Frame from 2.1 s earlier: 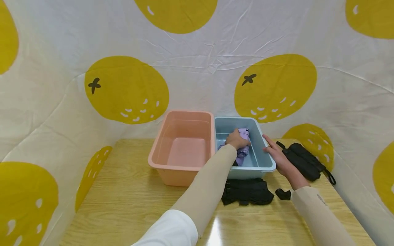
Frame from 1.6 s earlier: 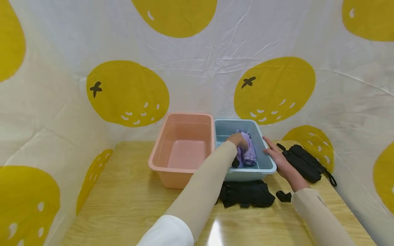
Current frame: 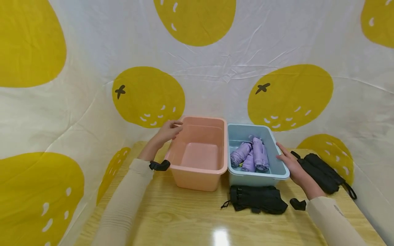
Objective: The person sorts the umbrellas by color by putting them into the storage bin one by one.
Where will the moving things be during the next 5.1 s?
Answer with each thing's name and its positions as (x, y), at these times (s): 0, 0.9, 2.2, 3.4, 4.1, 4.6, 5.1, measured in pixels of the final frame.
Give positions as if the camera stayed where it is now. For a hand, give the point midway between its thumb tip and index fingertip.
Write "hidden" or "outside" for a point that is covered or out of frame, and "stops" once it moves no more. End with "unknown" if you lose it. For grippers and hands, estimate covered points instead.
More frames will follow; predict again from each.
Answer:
left hand: (182, 126) (175, 139) (178, 136) stops

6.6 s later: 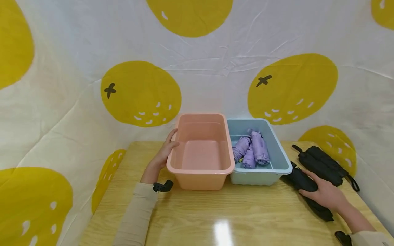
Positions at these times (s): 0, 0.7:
loosely folded black umbrella: (308, 191) (312, 164)
right hand: (304, 183) (312, 155)

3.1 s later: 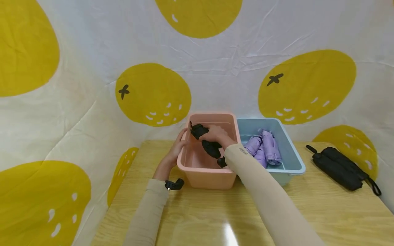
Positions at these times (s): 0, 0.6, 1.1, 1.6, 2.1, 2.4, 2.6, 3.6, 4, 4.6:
loosely folded black umbrella: (207, 141) (208, 147) (209, 153) stops
right hand: (199, 133) (202, 141) (204, 145) (207, 146) (204, 129) (214, 123) (227, 123) (310, 139) (328, 153) (327, 163)

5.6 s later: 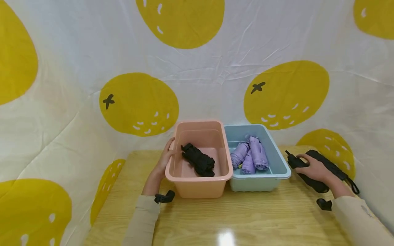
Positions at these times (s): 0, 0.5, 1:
black folded umbrella with short strap: (308, 174) (306, 156) (270, 136)
right hand: (298, 164) (292, 145) (258, 129)

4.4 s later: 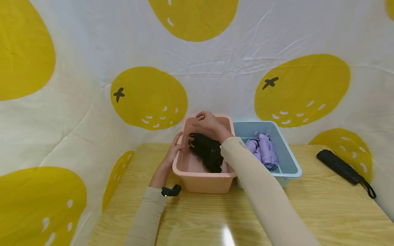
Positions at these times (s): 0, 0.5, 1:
right hand: (193, 121) (207, 110) (254, 118)

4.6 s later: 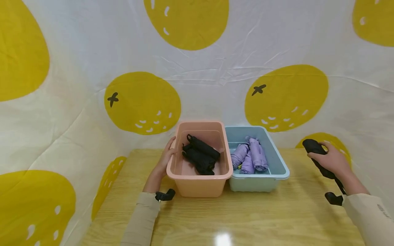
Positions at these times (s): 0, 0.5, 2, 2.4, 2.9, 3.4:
black sleeved umbrella with long loop: (321, 159) (301, 147) (209, 134) (203, 137) (197, 143) (198, 146)
right hand: (319, 148) (293, 135) (199, 125) (191, 131) (186, 137) (185, 141)

